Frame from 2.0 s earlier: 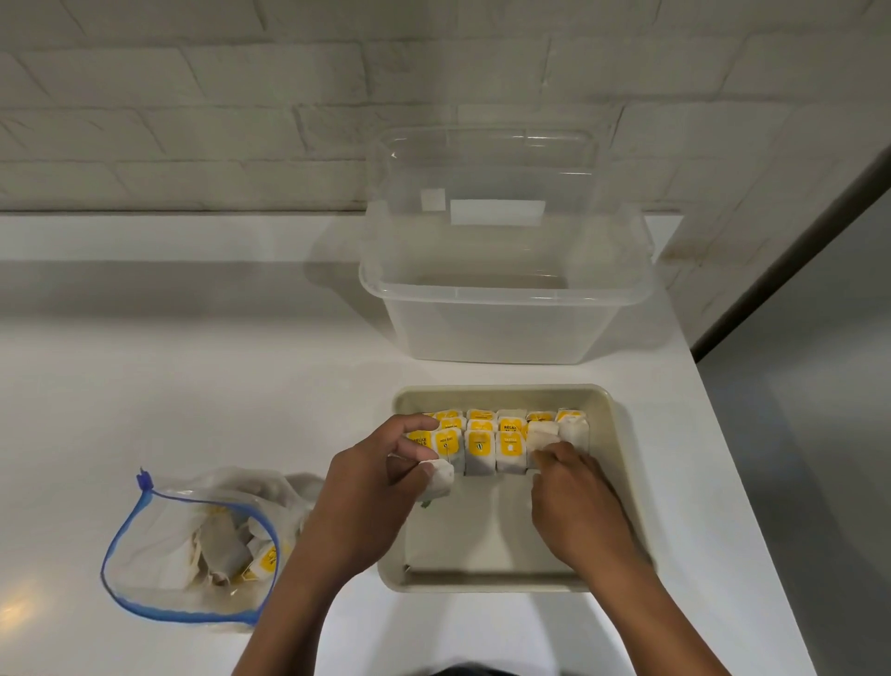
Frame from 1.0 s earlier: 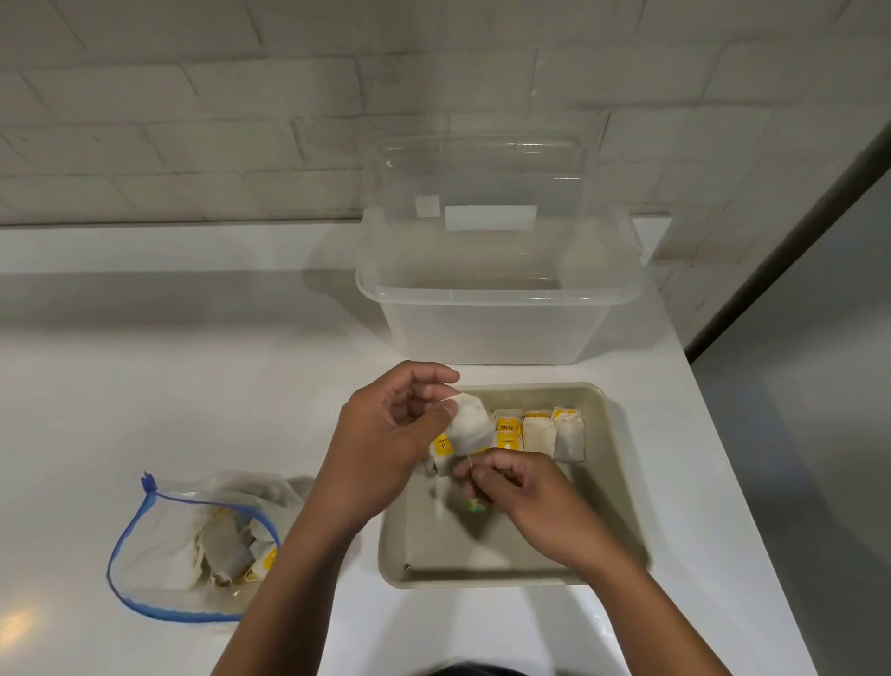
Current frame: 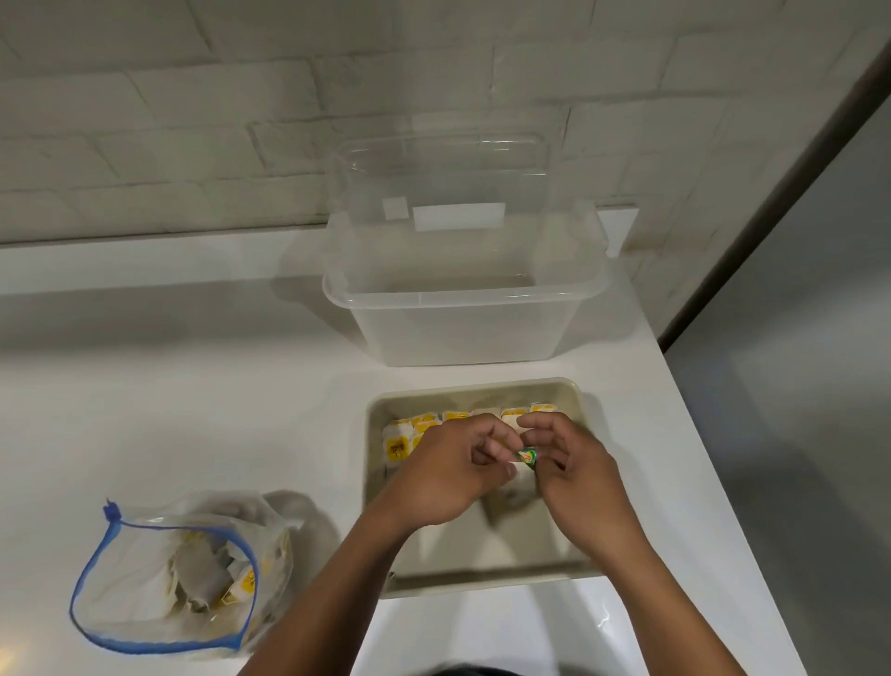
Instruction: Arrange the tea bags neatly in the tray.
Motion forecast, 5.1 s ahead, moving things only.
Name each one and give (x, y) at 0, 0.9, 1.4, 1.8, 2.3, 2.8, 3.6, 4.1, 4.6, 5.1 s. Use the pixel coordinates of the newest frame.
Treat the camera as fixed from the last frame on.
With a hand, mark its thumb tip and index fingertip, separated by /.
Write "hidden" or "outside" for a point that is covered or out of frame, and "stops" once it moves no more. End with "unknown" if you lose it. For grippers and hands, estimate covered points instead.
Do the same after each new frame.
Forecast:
tea bag with green tag: (519, 475) (527, 476) (516, 452) (527, 447) (528, 446) (561, 438) (553, 441) stops
left hand: (511, 468)/(520, 451) (520, 459)/(524, 449) (508, 437)/(503, 424) (508, 427)/(521, 427) (520, 436)/(520, 435) (559, 425)/(557, 425) (551, 414)/(537, 412) (551, 411)/(538, 413) (534, 483)/(554, 482) (544, 475)/(555, 475)
right hand: (552, 467)/(518, 427) (553, 456)/(544, 404) (516, 460)/(518, 443) (523, 449)/(514, 443) (543, 448)/(534, 444) (521, 516)/(526, 539) (526, 497)/(534, 520) (524, 504)/(537, 528) (509, 528)/(529, 547) (514, 525)/(534, 549)

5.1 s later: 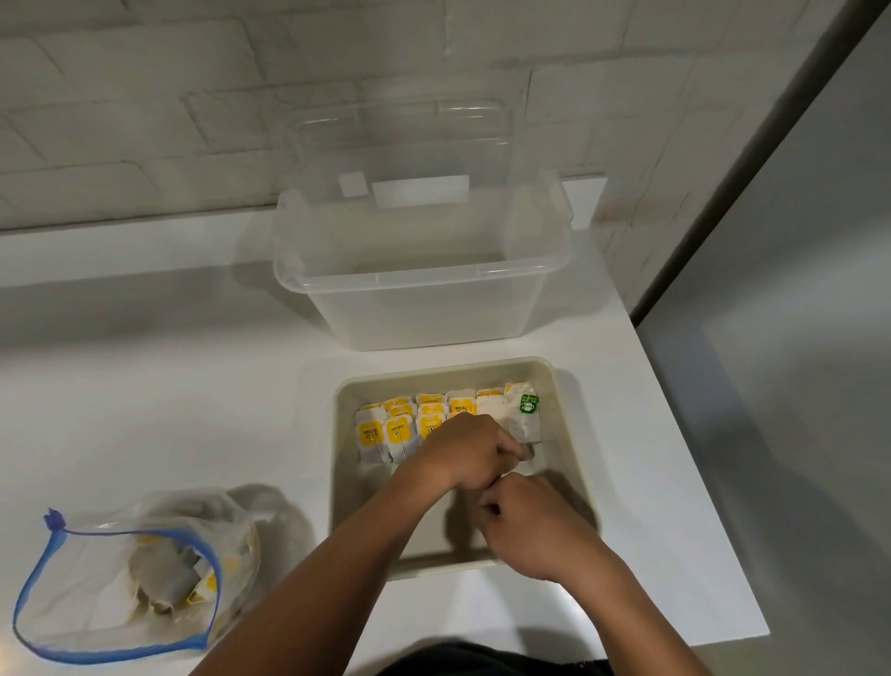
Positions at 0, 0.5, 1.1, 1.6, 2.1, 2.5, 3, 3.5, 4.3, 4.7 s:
white tea bag with yellow top edge: hidden hidden hidden hidden hidden hidden hidden (114, 588) (84, 608) (125, 608)
tea bag with yellow tag: hidden hidden hidden hidden hidden hidden hidden (87, 625) (63, 634) (70, 610)
clear zip bag with blue seal: (139, 577) (139, 577) (139, 577) (160, 583) (161, 585) (110, 598) stops
left hand: (514, 453)/(526, 452) (375, 442)/(379, 418) (127, 582)/(140, 556) (140, 605)/(177, 571) (142, 609)/(159, 562) (107, 609)/(108, 613) (126, 637)/(135, 611) (86, 627)/(94, 617) (65, 629)/(75, 621) (65, 611)/(84, 589)
right hand: (483, 505)/(501, 529) (436, 463)/(426, 461) (193, 561)/(172, 564) (216, 583)/(202, 570) (195, 563)/(203, 560) (170, 575)/(182, 576) (112, 624)/(111, 639) (147, 591)/(144, 549) (109, 620)/(122, 623) (185, 584)/(169, 544)

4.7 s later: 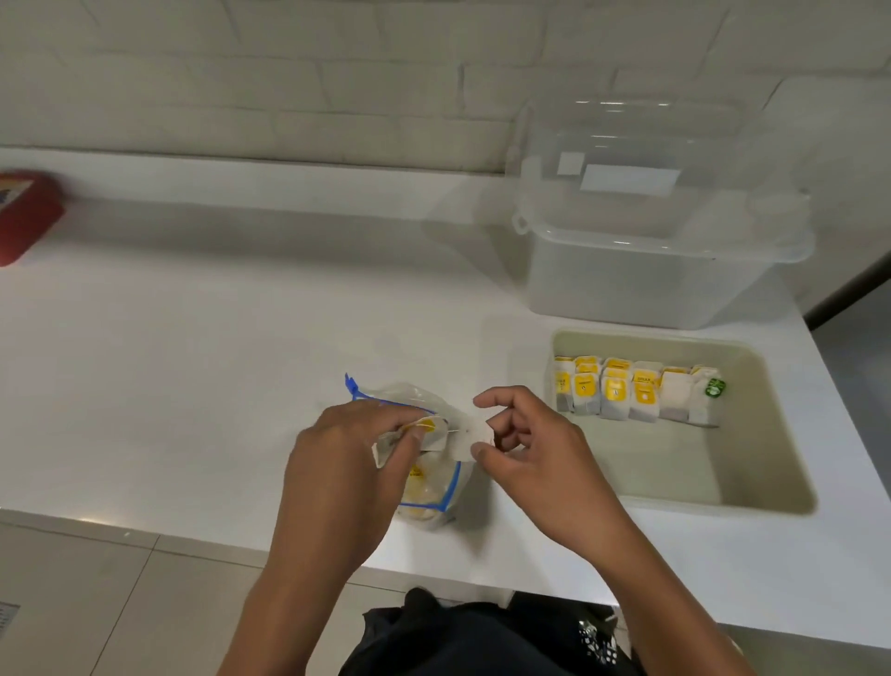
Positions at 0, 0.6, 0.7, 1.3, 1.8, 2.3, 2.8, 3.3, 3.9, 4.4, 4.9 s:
white tea bag with yellow top edge: (469, 440) (621, 405) (620, 407) (597, 395) (567, 402) (562, 399) (566, 393) stops
tea bag with yellow tag: (420, 433) (554, 419) (560, 418) (570, 404) (548, 401) (551, 405) (553, 404) (549, 401) (554, 398) (556, 401) (611, 397)
left hand: (419, 432)/(428, 421) (553, 413)/(561, 418) (560, 413)/(571, 420) (566, 396)/(585, 395) (545, 392)/(561, 390) (549, 398)/(569, 394) (550, 395)/(570, 392) (546, 393)/(565, 391) (549, 391)/(566, 388) (554, 392)/(568, 390) (608, 387)/(617, 364)
right hand: (476, 445)/(475, 409) (638, 398)/(627, 400) (632, 399)/(622, 404) (605, 385)/(596, 391) (570, 395)/(564, 406) (578, 390)/(569, 392) (583, 421)/(582, 431) (572, 431)/(554, 415) (583, 413)/(562, 403) (579, 410)/(557, 404) (636, 380)/(619, 378)

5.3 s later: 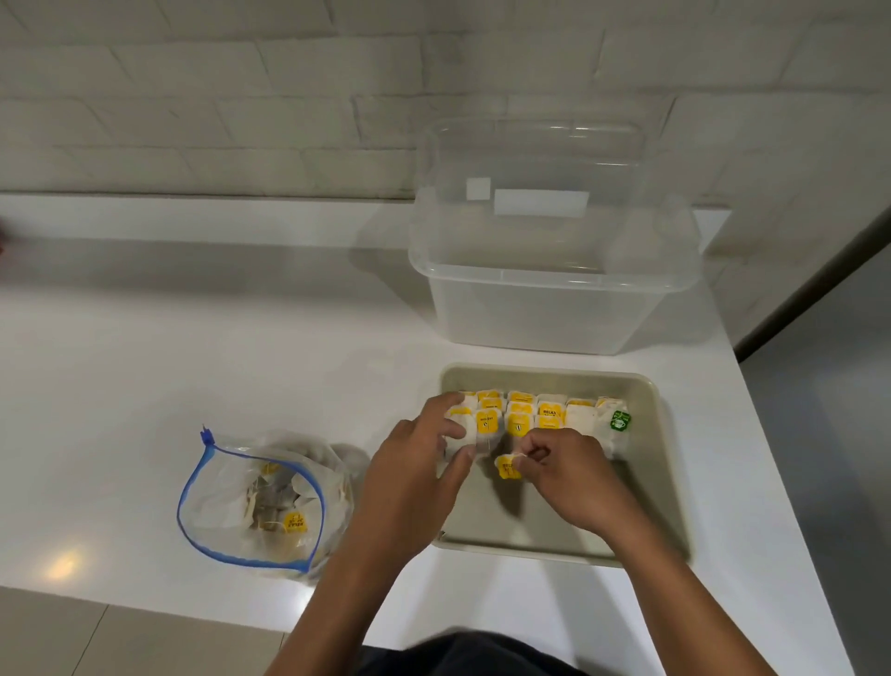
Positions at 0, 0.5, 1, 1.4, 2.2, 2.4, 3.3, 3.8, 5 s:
tea bag with yellow tag: (511, 466) (496, 456) (489, 443) stops
clear zip bag with blue seal: (265, 505) (265, 505) (265, 505) (265, 505) (265, 505) (265, 505) (267, 508) (305, 494) (268, 508)
left hand: (471, 449)/(466, 397) (429, 474)/(431, 432) (431, 476)/(439, 440) (432, 475)/(439, 439) (438, 467)/(443, 436) (427, 462)/(432, 432) (259, 522)/(283, 493) (294, 512)/(306, 486) (247, 486)/(238, 477)
right hand: (514, 460)/(515, 471) (503, 442)/(496, 447) (502, 428)/(497, 434) (521, 441)/(511, 452) (497, 443)/(491, 449) (472, 434)/(470, 448) (283, 521)/(276, 509) (335, 501)/(325, 497) (308, 466)/(300, 466)

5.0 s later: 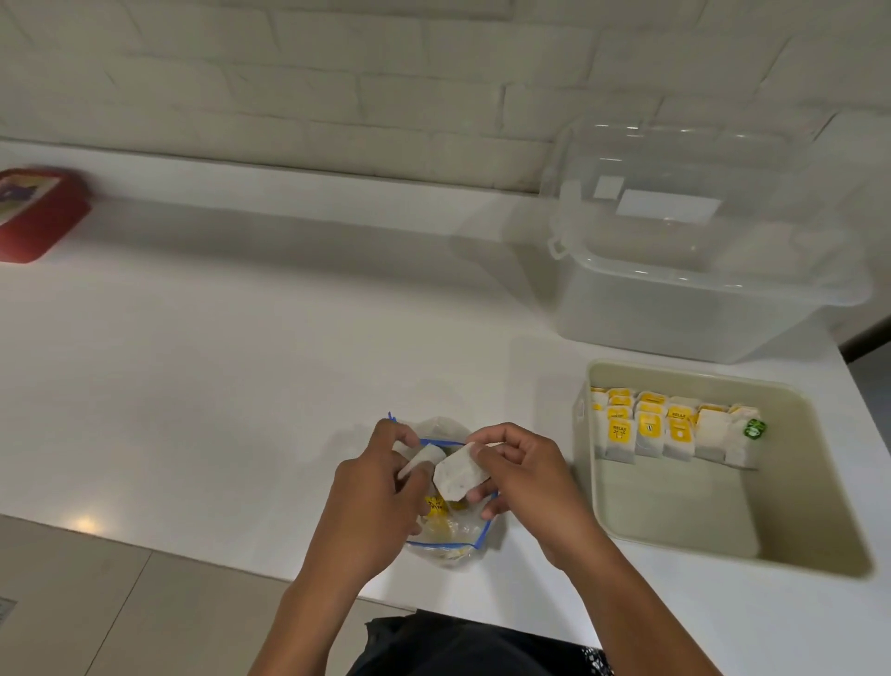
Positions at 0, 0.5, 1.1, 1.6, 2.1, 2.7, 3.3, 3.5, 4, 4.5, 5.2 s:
plain white tea bag: (458, 473) (495, 450) (631, 469) (705, 481) (665, 449) (665, 450) (652, 449) stops
plain white tea bag: (419, 461) (464, 476) (610, 484) (665, 468) (632, 468) (636, 468) (639, 468) (639, 469) (639, 468) (640, 468) (688, 457)
left hand: (423, 463)/(419, 454) (449, 459)/(474, 468) (629, 476)/(606, 497) (691, 472)/(680, 476) (639, 471)/(648, 468) (641, 470)/(650, 467) (642, 468)/(651, 466) (642, 468)/(651, 466) (645, 468)/(653, 467) (643, 466)/(653, 465) (692, 463)/(689, 432)
right hand: (476, 449)/(467, 448) (518, 433)/(511, 420) (669, 437)/(652, 430) (702, 479)/(712, 486) (673, 464)/(676, 467) (677, 462)/(711, 486) (668, 467)/(670, 474) (668, 476)/(670, 480) (682, 465)/(668, 471) (666, 464)/(641, 452) (692, 471)/(681, 461)

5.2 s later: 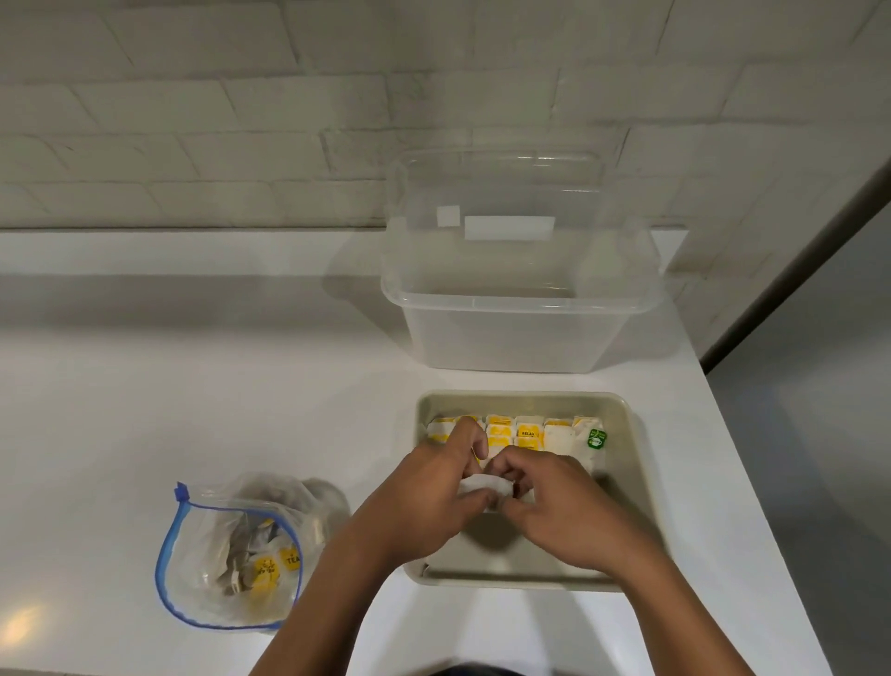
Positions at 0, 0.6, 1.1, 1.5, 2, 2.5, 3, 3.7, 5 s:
plain white tea bag: (484, 488) (503, 488) (537, 497) (530, 469) (532, 469) (529, 468) stops
clear zip bag with blue seal: (241, 555) (241, 555) (241, 555) (241, 555) (241, 555) (241, 555) (241, 555) (241, 555) (262, 553)
left hand: (494, 492)/(483, 462) (506, 488)/(503, 463) (481, 471)/(491, 459) (477, 472)/(486, 465) (477, 472)/(486, 465) (477, 473)/(487, 467) (478, 471)/(489, 459) (274, 550)/(281, 538) (263, 561)/(268, 543)
right hand: (499, 500)/(487, 491) (513, 488)/(509, 485) (542, 488)/(542, 489) (546, 467)/(540, 468) (554, 460)/(556, 465) (540, 479)/(536, 466) (528, 456)/(520, 464) (283, 557)/(266, 553) (291, 557)/(295, 546)

